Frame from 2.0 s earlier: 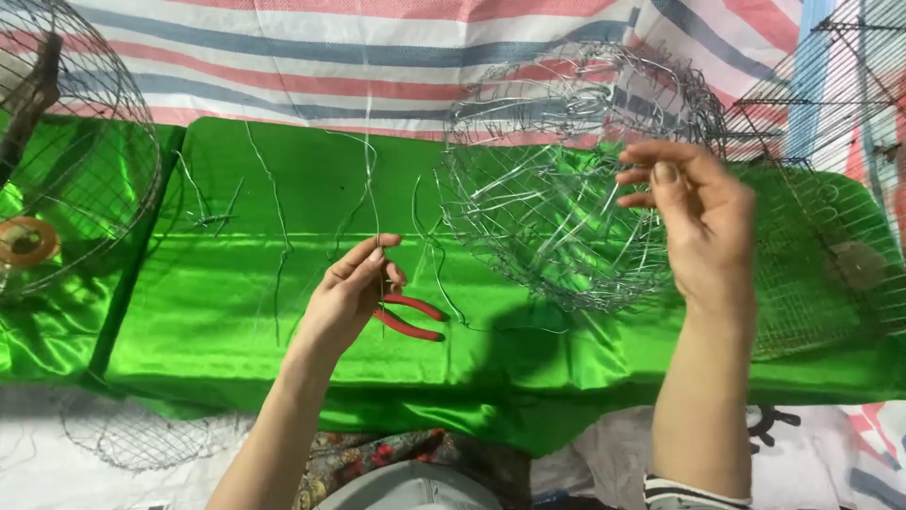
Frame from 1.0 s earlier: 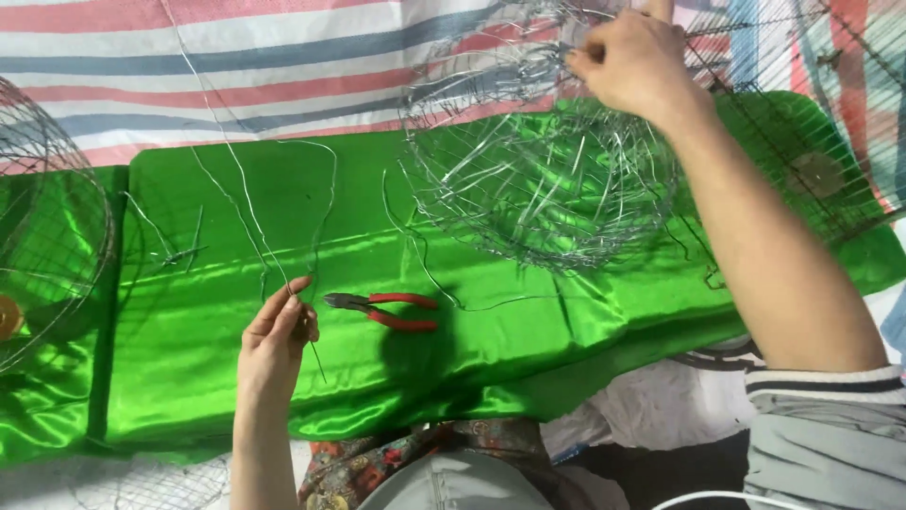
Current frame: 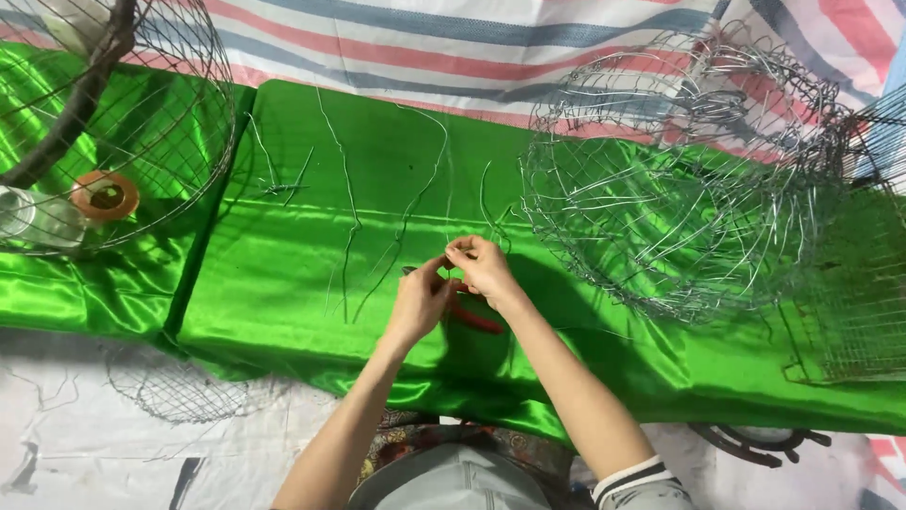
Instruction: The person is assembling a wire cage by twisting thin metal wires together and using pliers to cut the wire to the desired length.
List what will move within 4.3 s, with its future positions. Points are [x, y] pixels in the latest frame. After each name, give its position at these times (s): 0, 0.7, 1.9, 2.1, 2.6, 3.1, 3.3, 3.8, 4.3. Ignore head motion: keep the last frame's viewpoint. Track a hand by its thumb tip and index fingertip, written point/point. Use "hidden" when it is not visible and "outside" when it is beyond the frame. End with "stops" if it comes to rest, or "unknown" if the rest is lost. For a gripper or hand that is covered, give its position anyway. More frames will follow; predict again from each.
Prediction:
straight twisted thin wire: [450, 234] [495, 235] [480, 243] stops
long curved thin wire: [432, 177] [422, 178] [449, 180] [433, 182] [412, 179] [436, 173] [476, 229] [487, 181] [385, 179]
left hand: [460, 283]/[458, 259] [373, 260]/[374, 255] [425, 237]/[439, 220] [429, 220]/[440, 205] [427, 210]/[433, 203] [406, 204]/[422, 174] [472, 235]/[472, 223] [520, 206]/[501, 178] [505, 201]/[486, 205]
right hand: [449, 249]/[449, 247] [496, 269]/[489, 247] [465, 247]/[438, 240] [457, 252]/[434, 258] [452, 256]/[422, 251] [477, 260]/[473, 286] [498, 250]/[489, 278] [541, 220]/[504, 263] [561, 205]/[526, 235]

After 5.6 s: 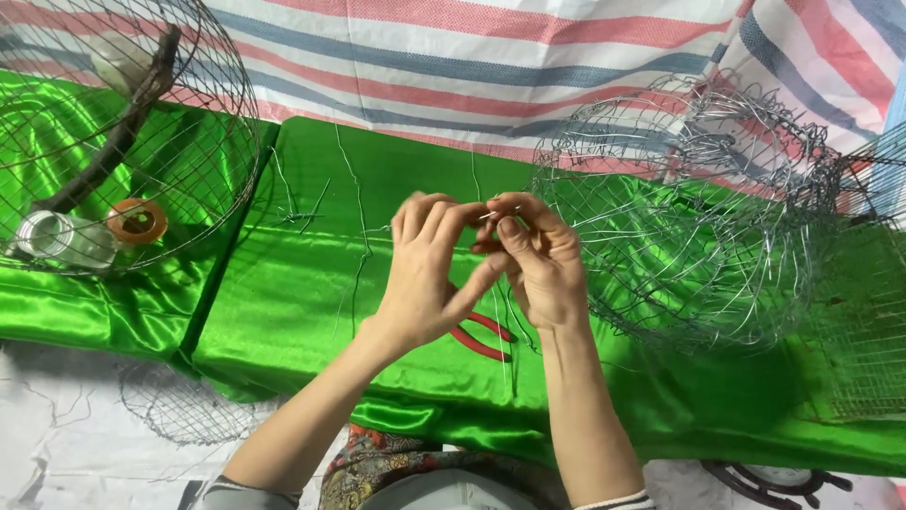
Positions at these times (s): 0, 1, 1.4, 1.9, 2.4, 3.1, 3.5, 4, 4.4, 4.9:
long curved thin wire: [389, 228] [465, 219] [469, 227] [453, 238] [460, 244] [473, 247] [495, 237] [474, 246] [474, 255] [479, 265]
left hand: [502, 259]/[485, 212] [485, 250]/[430, 179] [485, 247]/[430, 182] [483, 249]/[451, 235] [481, 251]/[457, 271] [481, 278]/[472, 258] [471, 261]/[488, 231] [463, 257]/[481, 251] [471, 264]/[485, 268] [481, 278]/[502, 264]
right hand: [504, 223]/[495, 205] [501, 212]/[478, 195] [508, 206]/[483, 198] [487, 223]/[478, 175] [491, 216]/[480, 205] [532, 190]/[512, 176] [567, 190]/[546, 177] [578, 188]/[565, 152] [568, 184]/[548, 162] [595, 191]/[569, 174]

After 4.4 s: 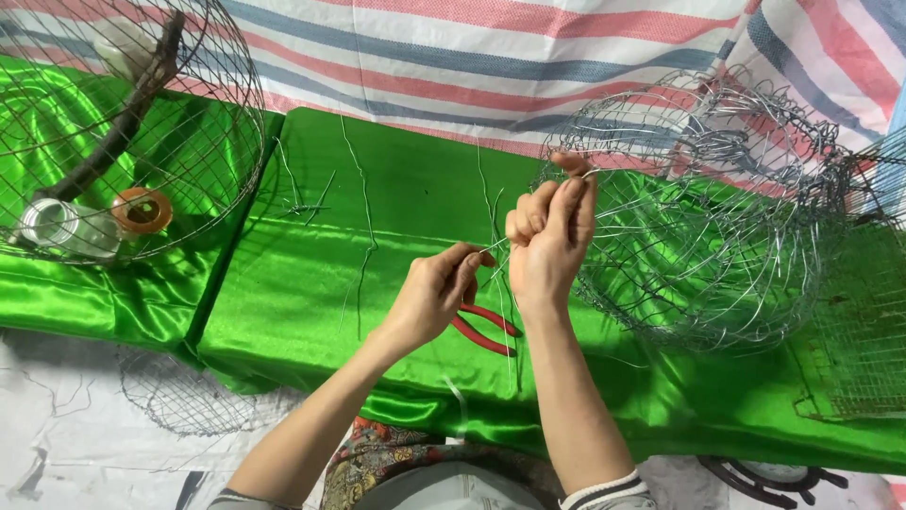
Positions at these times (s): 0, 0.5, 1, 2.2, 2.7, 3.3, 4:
long curved thin wire: [483, 251] [489, 261] [464, 273] [432, 269] [356, 259] [447, 244] [421, 158]
left hand: [479, 259]/[493, 264] [490, 274]/[511, 260] [472, 266]/[504, 255] [416, 278]/[426, 274] [343, 257]/[357, 250] [396, 207]/[427, 212] [423, 163]/[431, 202]
right hand: [581, 180]/[561, 157] [609, 187]/[582, 170] [536, 197]/[523, 154] [510, 232]/[486, 206] [514, 262]/[486, 251] [458, 272]/[431, 262] [444, 262]/[458, 302]

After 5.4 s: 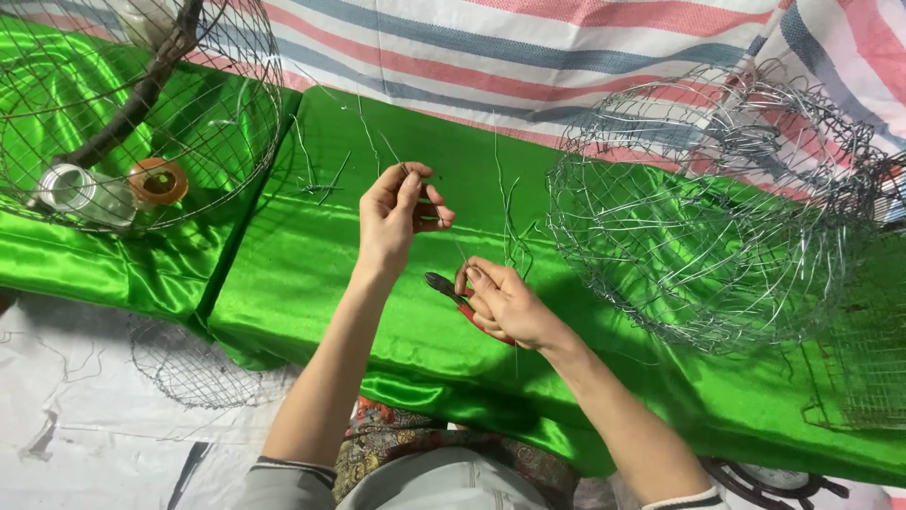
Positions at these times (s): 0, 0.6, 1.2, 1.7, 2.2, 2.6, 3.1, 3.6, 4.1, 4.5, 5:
red-handled pliers: [467, 303] [467, 303] [467, 303] [466, 304] [458, 298] [467, 271] [472, 270] [469, 275] [468, 280] stops
long curved thin wire: [401, 166] [374, 217] [383, 215] [389, 209] [395, 251] [399, 273] [403, 287] [404, 294] [409, 305] [405, 312] [404, 314]
left hand: [413, 176]/[429, 172] [468, 264]/[471, 243] [424, 209]/[424, 212] [424, 186]/[421, 204] [427, 215]/[438, 209] [429, 233]/[438, 230] [435, 248]/[443, 242] [436, 252]/[443, 247] [442, 251]/[440, 257] [439, 261]/[444, 263] [437, 261]/[439, 264]
right hand: [472, 270]/[454, 279] [525, 274]/[503, 287] [493, 306]/[493, 292] [478, 337]/[484, 298] [476, 316]/[474, 318] [487, 295]/[475, 274] [490, 297]/[482, 283] [483, 296]/[473, 291] [481, 299]/[471, 289] stops

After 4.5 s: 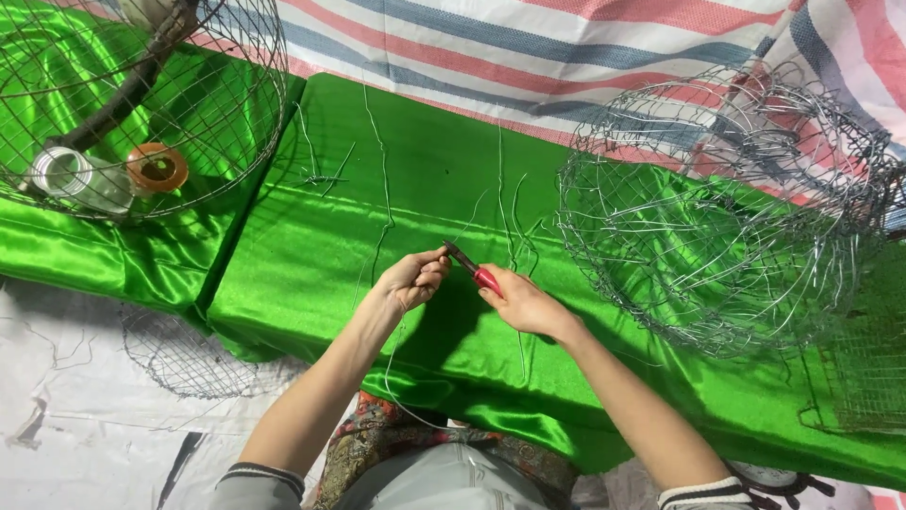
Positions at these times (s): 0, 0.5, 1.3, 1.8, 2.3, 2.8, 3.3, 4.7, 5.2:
long curved thin wire: [408, 305] [407, 307] [418, 312] [412, 311] [410, 311] [421, 317] stops
right hand: [486, 302]/[478, 283] [484, 298]/[474, 285] [482, 303]/[478, 290] [486, 295]/[474, 276] [491, 289]/[478, 267] [488, 294]/[477, 278] [487, 299]/[475, 278] [503, 293]/[490, 276] [500, 292]/[490, 278]

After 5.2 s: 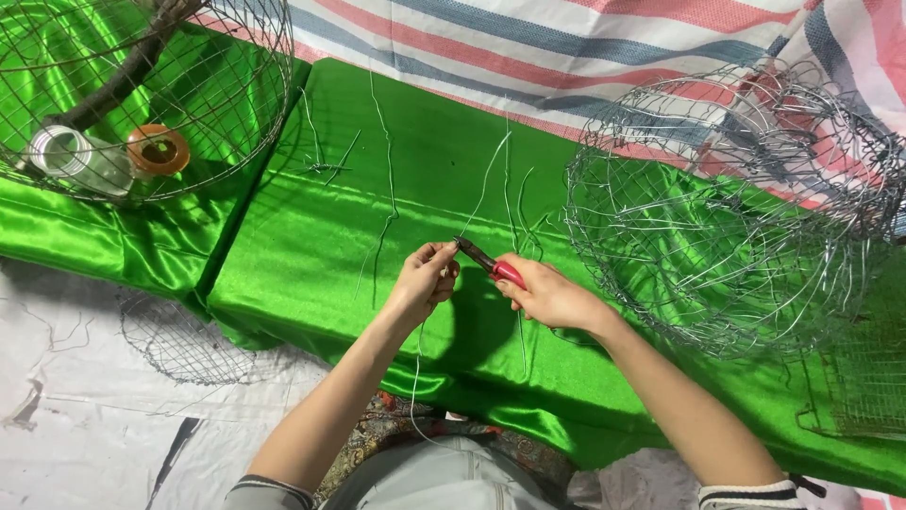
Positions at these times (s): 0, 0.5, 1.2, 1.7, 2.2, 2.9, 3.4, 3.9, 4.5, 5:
right hand: [505, 288]/[495, 274] [503, 287]/[493, 278] [495, 280]/[491, 298] [491, 279]/[488, 299] [503, 282]/[494, 289] [512, 291]/[501, 281] [508, 297]/[499, 284] [510, 291]/[503, 277] [527, 295]/[518, 272] [507, 285]/[497, 279]

